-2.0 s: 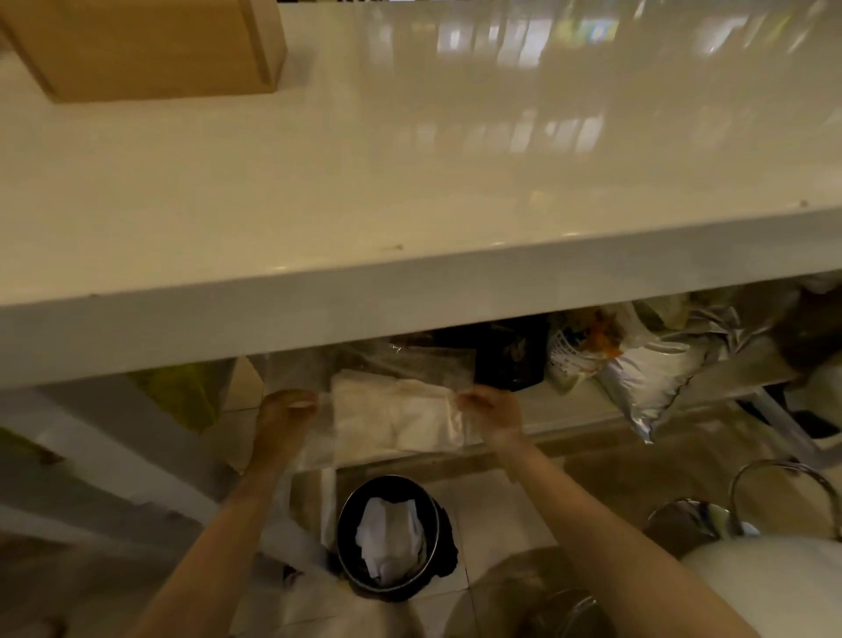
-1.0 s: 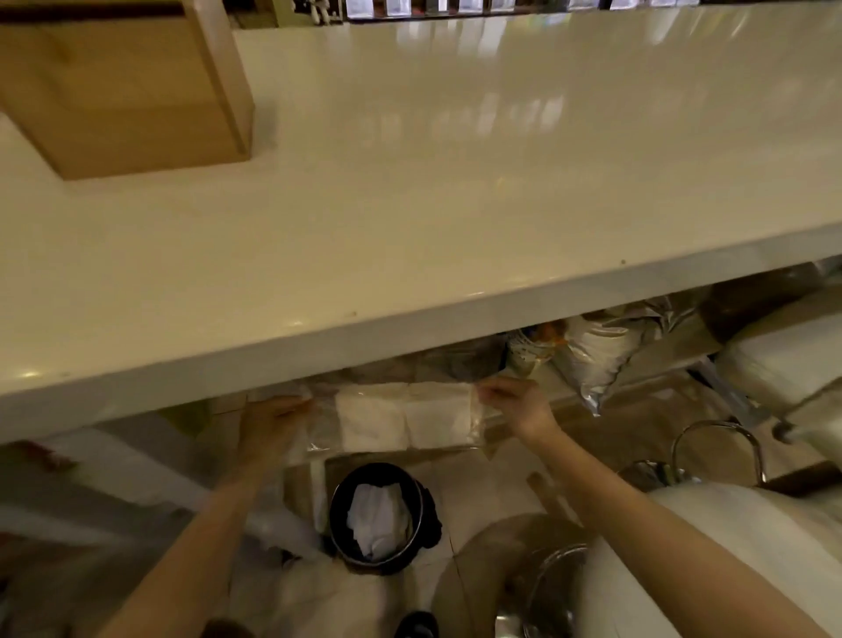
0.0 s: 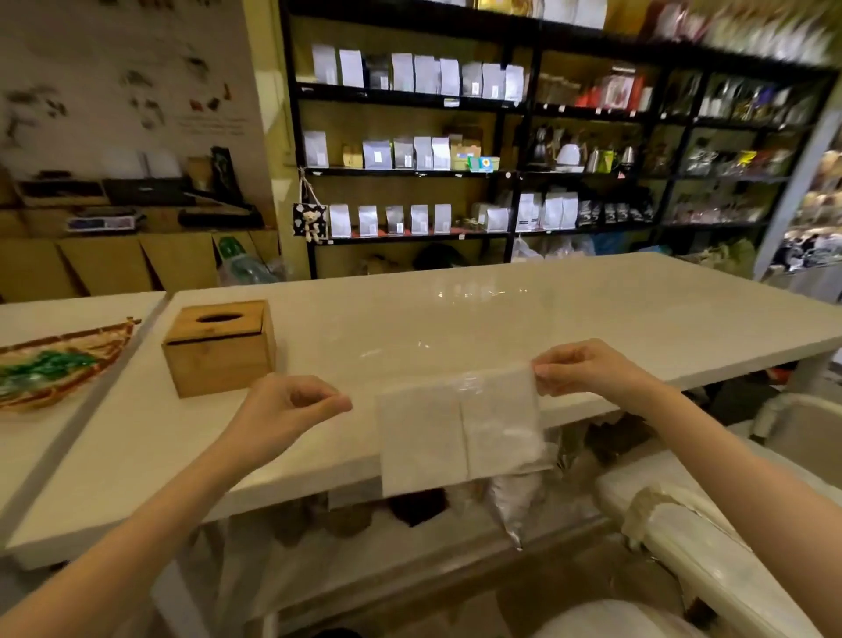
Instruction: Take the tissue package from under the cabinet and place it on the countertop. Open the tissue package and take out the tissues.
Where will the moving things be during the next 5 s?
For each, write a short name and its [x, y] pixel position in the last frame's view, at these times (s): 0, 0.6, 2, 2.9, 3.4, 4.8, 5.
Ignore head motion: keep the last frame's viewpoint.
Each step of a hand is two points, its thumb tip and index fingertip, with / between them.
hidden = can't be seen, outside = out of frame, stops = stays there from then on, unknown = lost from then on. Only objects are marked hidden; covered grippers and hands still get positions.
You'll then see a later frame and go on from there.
clear plastic tissue bag: [445, 428] [372, 354] [366, 366] [375, 370] [392, 371] [389, 392] [402, 403]
stack of white tissues: [421, 438] [359, 368] [365, 379] [365, 379] [365, 379] [359, 369] [361, 363]
stack of white tissues: [501, 424] [416, 351] stops
left hand: [352, 402]/[359, 404] [300, 335]/[300, 353] [303, 359]/[310, 363] [313, 296]/[359, 333] [384, 328]/[402, 321] [394, 364]/[397, 347] [392, 370]/[384, 336]
right hand: [537, 369]/[526, 369] [440, 324]/[439, 317] [315, 332]/[312, 335] [390, 325]/[386, 330] [410, 313]/[399, 316] [466, 362]/[447, 382] [439, 369]/[428, 365]

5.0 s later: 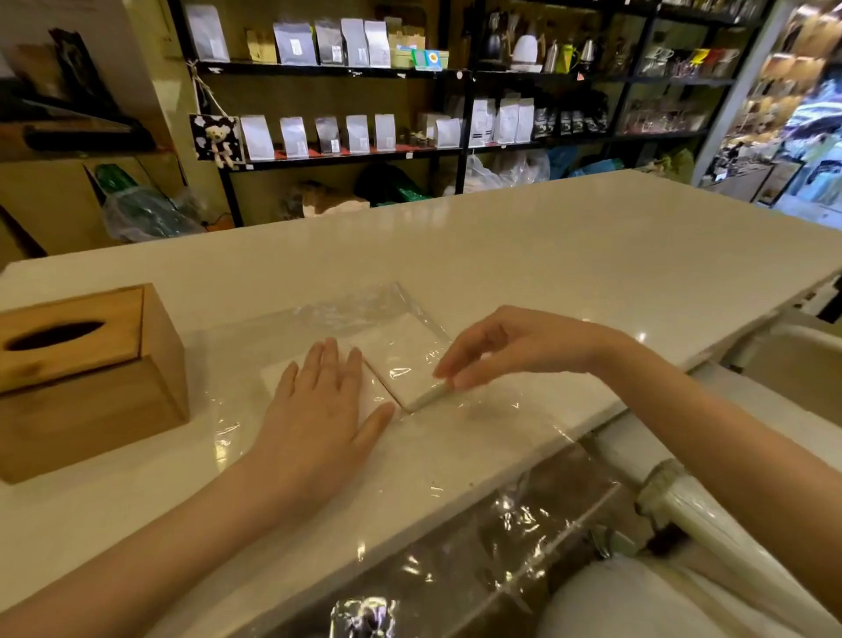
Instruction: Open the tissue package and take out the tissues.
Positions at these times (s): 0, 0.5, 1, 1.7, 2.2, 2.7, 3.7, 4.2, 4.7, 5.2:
clear plastic tissue bag: [401, 447] [369, 401] [368, 385] [348, 365] [350, 359] [351, 372] [358, 385] [354, 394] [333, 361] [333, 361]
stack of white tissues: [329, 395] [309, 347] [307, 316] [299, 312] [305, 318] [309, 322] [406, 457] [434, 313] [318, 348] [321, 378]
stack of white tissues: [405, 358] [373, 320] [369, 299] [361, 292] stops
left hand: [384, 407]/[355, 332] [338, 345]/[316, 312] [360, 337]/[344, 292] [375, 380]/[406, 363] [336, 282]/[345, 269] [243, 271]/[262, 307] [287, 301]/[284, 322] [305, 340]/[298, 318] [287, 447]/[305, 415] [280, 457]/[293, 454]
right hand: [455, 388]/[433, 378] [390, 343]/[380, 313] [383, 317]/[369, 290] [395, 345]/[373, 359] [315, 359]/[310, 309] [286, 361]/[294, 329] [441, 527]/[410, 461] [477, 302]/[462, 279] [348, 364]/[319, 338] [328, 435]/[318, 392]

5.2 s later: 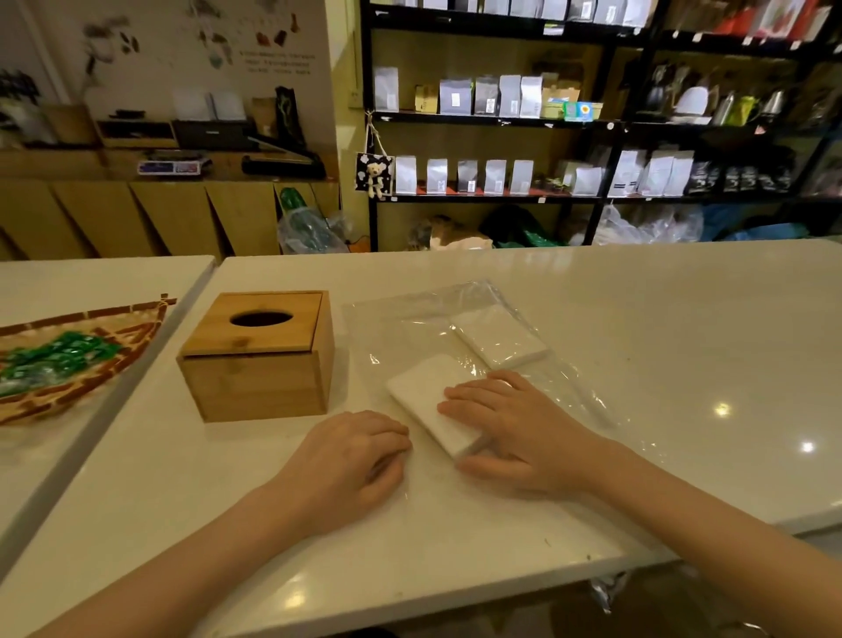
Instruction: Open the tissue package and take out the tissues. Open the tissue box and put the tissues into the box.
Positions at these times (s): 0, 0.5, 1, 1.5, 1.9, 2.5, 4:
stack of white tissues: [443, 401] [450, 417] [450, 417] [450, 417] [450, 417] [450, 417] [458, 407]
wooden tissue box with hinged lid: [259, 355] [259, 355] [262, 357] [266, 357] [265, 357] [263, 355] [262, 372]
left hand: [403, 466]/[411, 466] [231, 303]/[238, 266] [227, 354]/[228, 293] [224, 252]/[231, 280] [239, 278]/[233, 280] [238, 279]/[229, 276] [444, 394]/[435, 365]
right hand: [449, 458]/[441, 415] [304, 353]/[306, 288] [287, 357]/[293, 295] [286, 264]/[295, 297] [293, 243]/[295, 273] [293, 272]/[291, 265] [451, 405]/[474, 395]

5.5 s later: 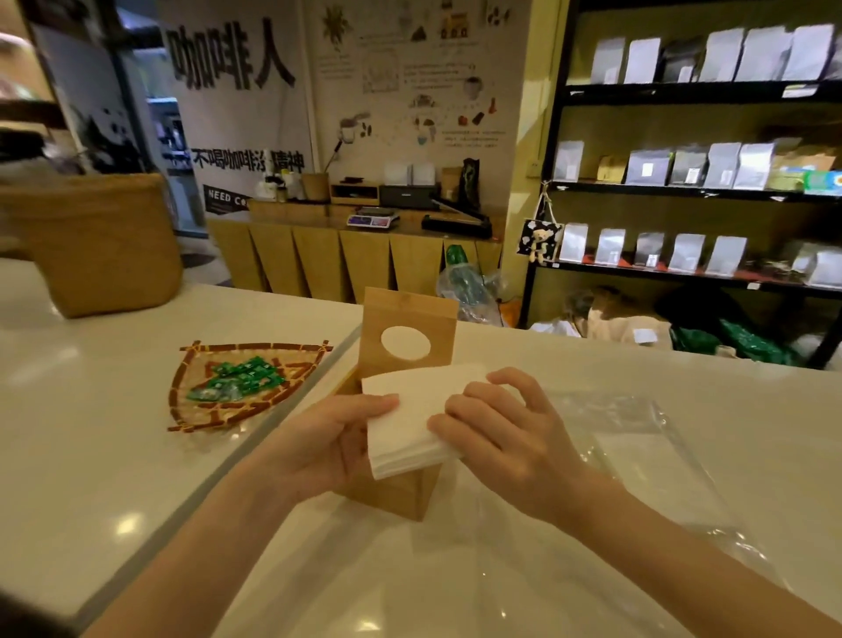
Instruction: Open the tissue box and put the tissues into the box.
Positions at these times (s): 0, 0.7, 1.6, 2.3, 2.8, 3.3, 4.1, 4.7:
stack of white tissues: [421, 418] [386, 374] [378, 392] [384, 416] [387, 425] [381, 429] stops
left hand: [405, 407]/[417, 398] [337, 364]/[383, 344] [360, 354]/[367, 359] [370, 388]/[359, 394] [369, 406]/[349, 404] [366, 403]/[357, 397] [350, 433]/[367, 410] [336, 428]/[356, 417]
right hand: [438, 422]/[436, 413] [461, 333]/[425, 365] [410, 366]/[416, 389] [410, 391]/[423, 402] [412, 400]/[428, 404] [403, 415]/[419, 411] [420, 430]/[413, 433] [418, 427]/[403, 428]

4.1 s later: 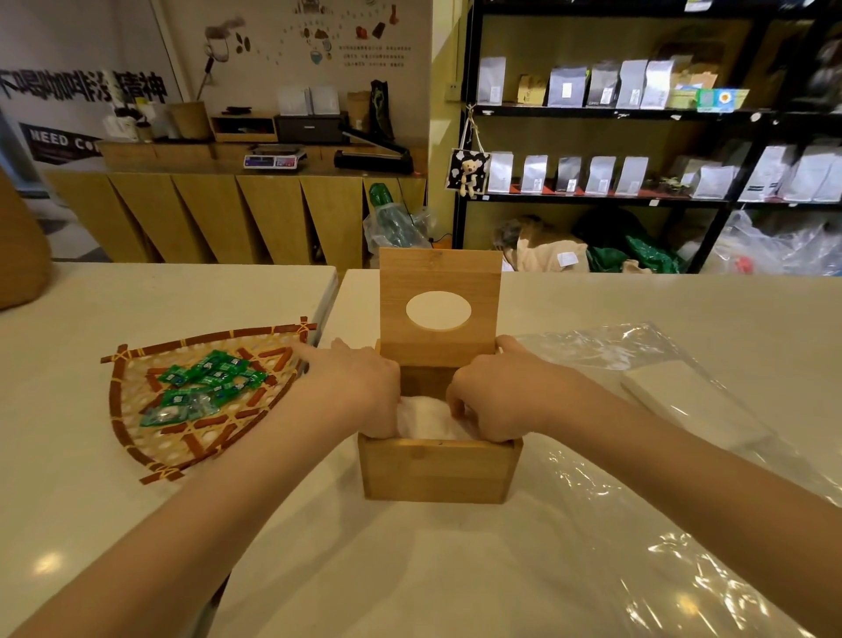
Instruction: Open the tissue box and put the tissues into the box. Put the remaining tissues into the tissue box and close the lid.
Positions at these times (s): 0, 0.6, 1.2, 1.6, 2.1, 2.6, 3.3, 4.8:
clear plastic tissue bag: [658, 480] [658, 480] [658, 480] [658, 480] [666, 510] [675, 529] [643, 502] [661, 533]
stack of white tissues: [695, 405] [695, 405] [695, 405] [695, 405] [695, 405] [695, 405] [713, 415] outside
left hand: [391, 428]/[393, 394] [374, 426]/[384, 405] [477, 381]/[428, 365] outside outside/[809, 519] outside [628, 373]/[628, 351] [728, 380]/[694, 395]
right hand: [476, 408]/[460, 411] [473, 406]/[450, 408] [515, 359]/[505, 342] [830, 489]/[819, 443] outside [765, 549]/[731, 493] [716, 478]/[693, 408] outside

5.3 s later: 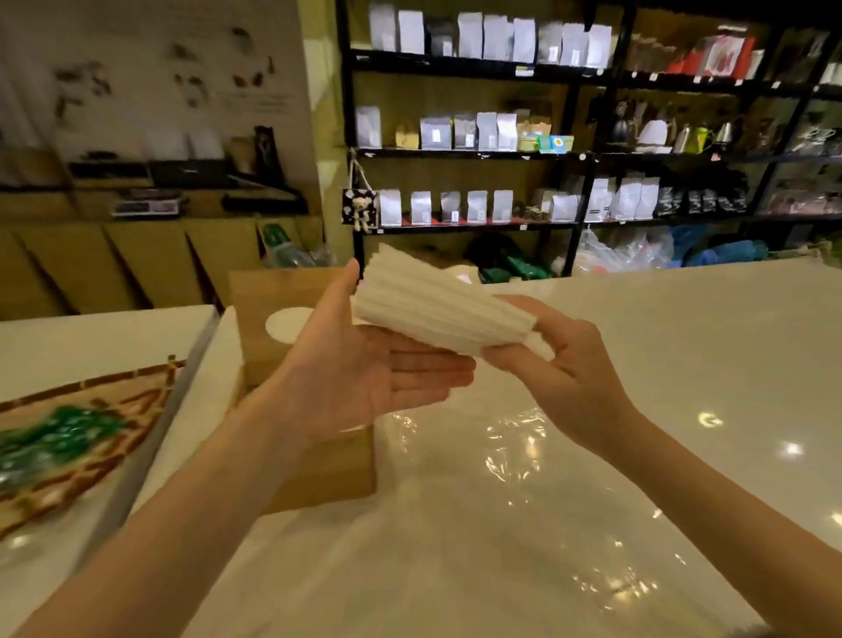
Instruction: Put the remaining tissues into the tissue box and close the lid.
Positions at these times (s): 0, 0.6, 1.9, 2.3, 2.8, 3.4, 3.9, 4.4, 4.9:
stack of white tissues: [441, 305] [293, 357] [304, 403] [304, 412] stops
left hand: [366, 260]/[457, 338] [259, 343]/[285, 341] [268, 369]/[259, 383] [274, 392]/[261, 408] [277, 395]/[259, 381] [254, 442]/[253, 410] [257, 445]/[254, 420] [250, 437]/[269, 408] [286, 385]/[278, 371]
right hand: [478, 341]/[456, 310] [366, 330]/[342, 331] [330, 373]/[341, 371] [331, 383]/[346, 384] [346, 375]/[354, 379] [343, 435]/[368, 408] [346, 430]/[360, 401] [346, 431]/[343, 400] [320, 387]/[335, 372]

